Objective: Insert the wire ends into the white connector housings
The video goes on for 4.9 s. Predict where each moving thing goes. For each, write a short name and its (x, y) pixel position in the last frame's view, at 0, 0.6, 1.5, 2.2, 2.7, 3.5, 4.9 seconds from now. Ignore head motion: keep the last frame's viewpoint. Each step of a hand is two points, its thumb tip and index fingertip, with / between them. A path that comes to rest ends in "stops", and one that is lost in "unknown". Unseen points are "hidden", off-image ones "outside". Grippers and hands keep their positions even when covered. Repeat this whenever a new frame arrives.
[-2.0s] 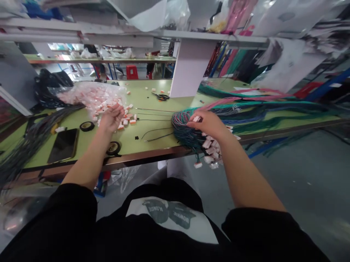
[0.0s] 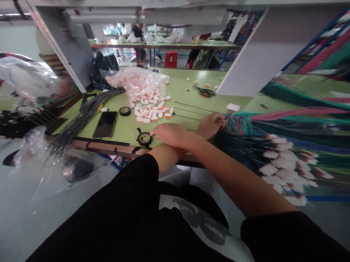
black tape roll: (144, 138) (142, 133) (206, 126) (244, 137) (246, 132) (230, 130) (219, 111)
white connector with wires attached: (233, 107) (233, 111) (226, 108) (239, 116) (245, 113) (242, 111) (234, 113)
left hand: (225, 121)/(225, 124) (223, 123)/(222, 126) (218, 126)/(219, 125) (220, 127)/(226, 126) unknown
right hand: (157, 135)/(150, 137) (140, 138)/(142, 131) (214, 124)/(211, 125) (238, 120)/(235, 121) (243, 118)/(240, 118) (227, 120)/(222, 116) (226, 120)/(218, 116)

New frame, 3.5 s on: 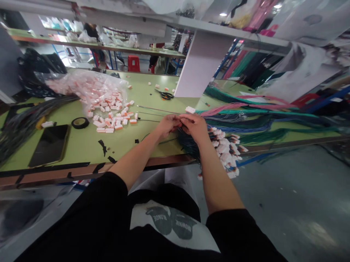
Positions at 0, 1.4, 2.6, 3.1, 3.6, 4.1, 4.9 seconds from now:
black tape roll: (185, 127) (175, 111) hidden hidden hidden hidden (237, 153)
white connector with wires attached: (190, 110) (186, 112) (186, 108) (182, 107) (178, 111) (196, 113) (215, 130)
right hand: (181, 119)/(178, 115) (181, 119)/(175, 116) (184, 120)/(181, 117) (183, 118)/(180, 118) (180, 127)/(179, 131) (223, 143)/(210, 140) (238, 149)/(227, 142)

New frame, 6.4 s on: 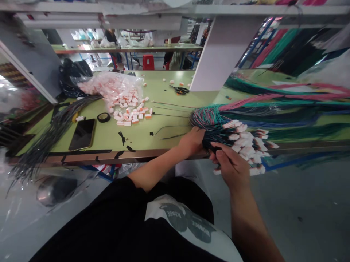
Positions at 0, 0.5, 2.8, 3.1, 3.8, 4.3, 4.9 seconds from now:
black tape roll: (215, 148) (210, 151) (131, 148) stops
white and orange connector housing: hidden hidden (122, 120) (132, 122) (164, 126) (165, 128) (165, 129)
thin dark wire: (175, 136) (175, 136) (175, 136) (174, 130) (179, 125) (178, 127) (178, 128)
left hand: (208, 144)/(206, 136) (176, 147)/(180, 143) (123, 126)/(122, 121) unknown
right hand: (216, 150)/(208, 143) (210, 152)/(202, 144) (170, 134)/(169, 135) (171, 132)/(169, 131) (176, 128)/(177, 130) (173, 131)/(174, 134) (174, 132)/(174, 134)

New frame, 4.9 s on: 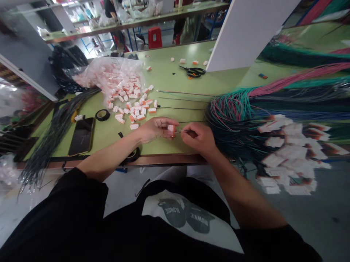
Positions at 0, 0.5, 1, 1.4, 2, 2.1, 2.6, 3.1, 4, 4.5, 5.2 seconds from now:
white and orange connector housing: (171, 130) (171, 130) (172, 132) (170, 129) (168, 127) (168, 127) (169, 128) (169, 128) (171, 136) (175, 142) (168, 131)
thin dark wire: (188, 132) (187, 133) (184, 136) (182, 131) (182, 132) (182, 132) (182, 133) (182, 133) (185, 141) (188, 144) (182, 134)
thin dark wire: (185, 122) (185, 122) (185, 122) (185, 122) (185, 122) (185, 122) (185, 122) (185, 122) (185, 122) (174, 117) (182, 122)
left hand: (173, 135)/(177, 126) (174, 135)/(174, 126) (176, 136)/(173, 130) (175, 131)/(172, 128) (173, 128)/(170, 127) (173, 128)/(170, 127) (173, 130)/(172, 128) (172, 131)/(174, 125) (174, 142)/(174, 137) (173, 147)/(180, 143) (172, 120)/(174, 128)
right hand: (183, 133)/(183, 136) (181, 134)/(181, 137) (176, 135)/(177, 139) (177, 132)/(175, 134) (178, 132)/(177, 133) (179, 132)/(178, 134) (181, 133)/(179, 136) (181, 134)/(179, 137) (179, 130)/(178, 133) (175, 119)/(174, 121) (182, 123)/(184, 127)

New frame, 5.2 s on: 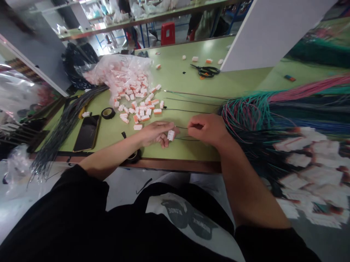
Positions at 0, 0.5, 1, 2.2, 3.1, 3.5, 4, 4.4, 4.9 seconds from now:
white and orange connector housing: (171, 135) (171, 133) (172, 129) (172, 126) (171, 127) (174, 137) (174, 138) (171, 131) (170, 130)
thin dark wire: (187, 140) (182, 136) (181, 134) (180, 131) (186, 139) (189, 143) (187, 145) (184, 135) (179, 134)
thin dark wire: (186, 129) (182, 125) (184, 131) (181, 128) (177, 128) (184, 139) (181, 141) (179, 133) (176, 131)
thin dark wire: (185, 111) (185, 111) (185, 111) (185, 111) (185, 111) (185, 111) (174, 106) (180, 122) (181, 129)
left hand: (176, 124)/(179, 132) (175, 125)/(179, 128) (174, 132)/(177, 125) (174, 132)/(175, 124) (174, 132)/(174, 125) (175, 143)/(177, 136) (173, 143)/(176, 137) (175, 133)/(173, 128) (174, 133)/(173, 128)
right hand: (187, 128)/(189, 132) (181, 124)/(178, 127) (186, 128)/(186, 132) (183, 126)/(182, 131) (178, 129)/(179, 134) (179, 126)/(182, 131) (170, 107)/(169, 108) (178, 122)/(177, 125) (183, 128)/(183, 132)

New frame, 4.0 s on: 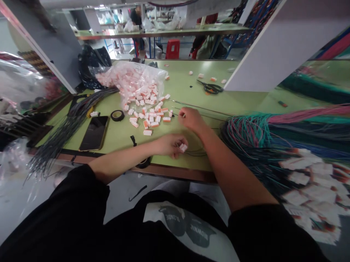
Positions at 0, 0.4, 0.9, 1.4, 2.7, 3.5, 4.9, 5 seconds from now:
white and orange connector housing: (183, 147) (180, 140) stops
thin dark wire: (196, 155) (193, 145) (188, 144) (188, 143) (193, 146) (187, 144) hidden hidden
thin dark wire: (196, 151) (193, 144) (188, 142) (188, 141) (193, 143) (187, 143) hidden hidden
thin dark wire: (183, 116) (192, 133) (192, 140) (191, 139) (193, 140) (188, 142) hidden hidden
thin green wire: (205, 116) (205, 116) (205, 116) (205, 116) (184, 110) (193, 140) (188, 141) (187, 141)
left hand: (182, 152)/(185, 147) (185, 143)/(183, 137) (184, 143)/(183, 137) (184, 143)/(182, 137) (184, 144)/(182, 139) (181, 143)/(181, 137) (184, 144)/(181, 138) (183, 145)/(181, 139)
right hand: (180, 117)/(177, 117) (189, 133)/(187, 135) (193, 139)/(192, 142) (192, 138)/(191, 141) (182, 109)/(180, 110) (191, 139)/(190, 142) (185, 141)/(185, 144) (184, 142)/(184, 145)

